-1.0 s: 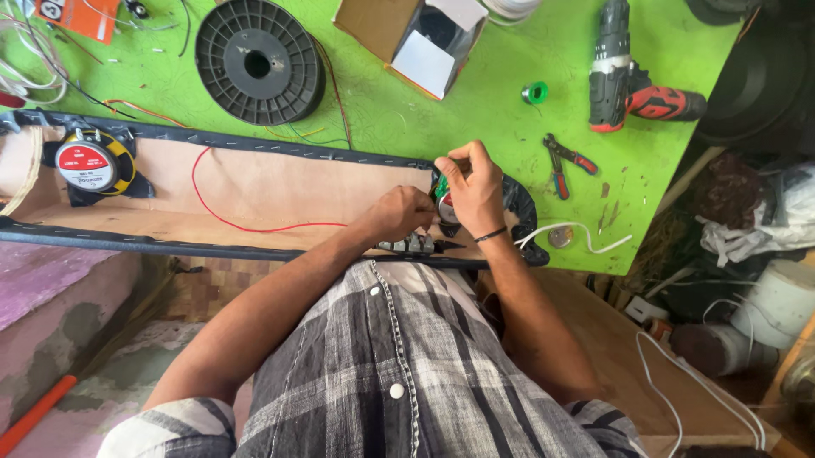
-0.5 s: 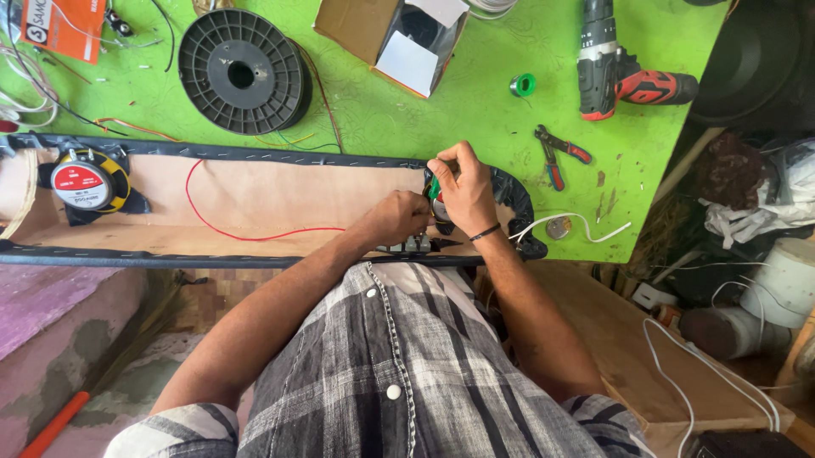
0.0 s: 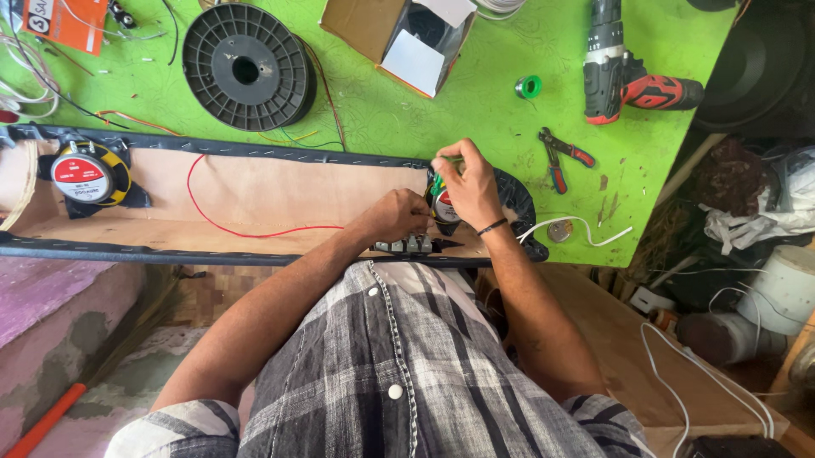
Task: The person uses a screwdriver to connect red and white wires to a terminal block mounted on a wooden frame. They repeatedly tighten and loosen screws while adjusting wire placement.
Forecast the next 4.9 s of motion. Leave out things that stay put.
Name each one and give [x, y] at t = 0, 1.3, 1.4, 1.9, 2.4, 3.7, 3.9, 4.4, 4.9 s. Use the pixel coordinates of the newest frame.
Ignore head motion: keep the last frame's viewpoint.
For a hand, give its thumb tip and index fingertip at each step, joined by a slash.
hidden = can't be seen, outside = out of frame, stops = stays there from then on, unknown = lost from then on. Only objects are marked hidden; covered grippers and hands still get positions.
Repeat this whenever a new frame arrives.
green-handled screwdriver: [437, 187] [438, 183] [439, 188] [437, 184] [438, 180] [434, 182] [466, 170] hidden hidden
left hand: [431, 222]/[424, 226] [429, 226]/[423, 228] [428, 226]/[425, 227] [393, 198]/[392, 194] [319, 212]/[314, 223] [310, 208]/[307, 226] stops
right hand: [436, 162]/[444, 159] [442, 159]/[442, 156] [441, 159]/[448, 158] [439, 153]/[442, 152] [440, 149]/[444, 153] [431, 155]/[443, 151] [473, 131]/[473, 130] [436, 237]/[433, 224] [437, 228]/[427, 225]

